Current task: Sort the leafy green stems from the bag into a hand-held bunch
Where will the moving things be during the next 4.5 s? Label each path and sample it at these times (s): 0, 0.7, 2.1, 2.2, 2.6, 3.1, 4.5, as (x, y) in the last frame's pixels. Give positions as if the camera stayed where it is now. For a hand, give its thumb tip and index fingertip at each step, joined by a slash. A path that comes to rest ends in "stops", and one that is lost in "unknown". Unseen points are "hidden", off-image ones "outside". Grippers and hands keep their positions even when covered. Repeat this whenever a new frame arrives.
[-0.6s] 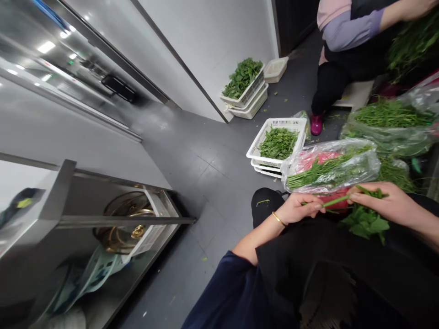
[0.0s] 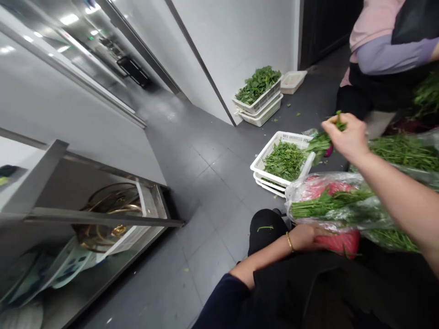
bunch of leafy green stems with tendrils: (328, 203) (336, 204) hidden hidden (340, 191) (339, 198) hidden
clear plastic bag of greens: (333, 201) (345, 204) (347, 203) (347, 204) (344, 205) (343, 205) (336, 203)
left hand: (331, 247)/(335, 243) (309, 212)/(308, 205) unknown
right hand: (322, 126)/(323, 128) (332, 239)/(325, 232) (314, 233)/(308, 221) (314, 233)/(308, 221) (305, 227)/(307, 216) (306, 226)/(307, 213) (304, 220)/(300, 206)

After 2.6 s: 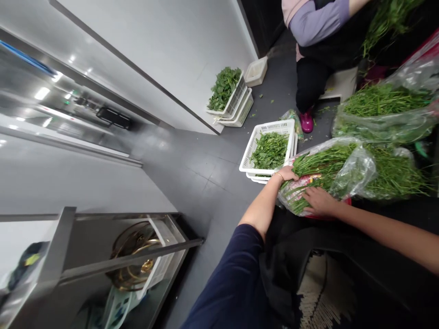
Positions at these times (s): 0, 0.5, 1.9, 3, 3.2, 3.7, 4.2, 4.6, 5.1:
bunch of leafy green stems with tendrils: (324, 162) (326, 168) hidden (297, 172) (304, 174) (298, 175) (297, 175) (304, 172) (308, 168)
clear plastic bag of greens: (331, 174) (330, 174) (324, 174) (367, 217) stops
right hand: (304, 207)/(303, 195) (304, 205)/(303, 193) (302, 200)/(296, 188) unknown

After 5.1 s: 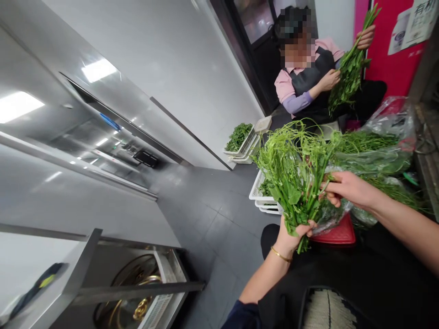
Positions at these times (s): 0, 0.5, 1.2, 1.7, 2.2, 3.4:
bunch of leafy green stems with tendrils: (298, 181) (294, 186) (296, 183) (292, 190) (283, 189) (285, 195)
left hand: (315, 224)/(312, 226) (312, 218)/(313, 225) (316, 220)/(312, 224) (309, 222)/(309, 229) (295, 221)/(298, 219) (303, 226)/(302, 235)
right hand: (316, 187)/(329, 196) (333, 169)/(343, 177) unknown

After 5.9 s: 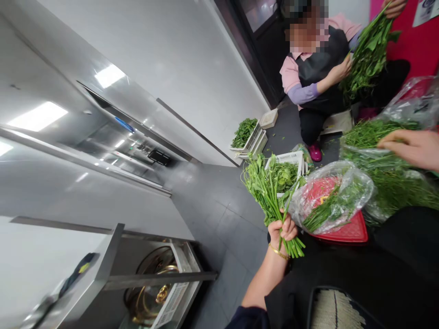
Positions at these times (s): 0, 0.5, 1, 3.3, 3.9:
bunch of leafy green stems with tendrils: (272, 196) (269, 199) (278, 195) (284, 198) (284, 196)
left hand: (282, 221)/(286, 213) (282, 228)/(289, 220) (297, 229)/(303, 232) (298, 230)/(302, 221) (303, 233)/(305, 228)

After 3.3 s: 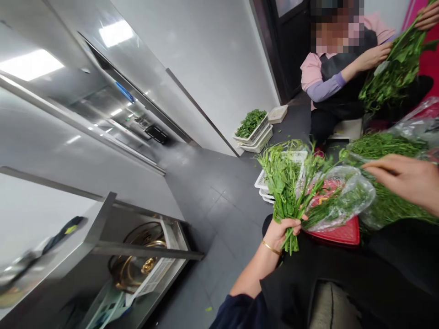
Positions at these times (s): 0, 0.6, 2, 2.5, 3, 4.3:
bunch of leafy green stems with tendrils: (289, 192) (290, 190) (300, 183) (295, 188) (286, 194) (286, 193)
left hand: (300, 224)/(303, 216) (305, 228)/(306, 223) (306, 224)/(304, 229) (308, 228)/(307, 224) (301, 225)/(303, 221) (309, 220)/(305, 218)

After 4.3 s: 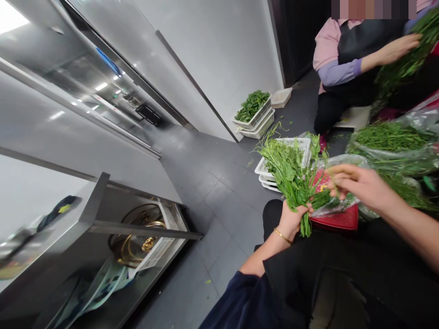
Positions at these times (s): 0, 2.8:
bunch of leafy green stems with tendrils: (291, 178) (304, 175)
left hand: (313, 206)/(309, 204) (314, 214)/(309, 216)
right hand: (334, 180)/(330, 174) (318, 181)/(321, 186)

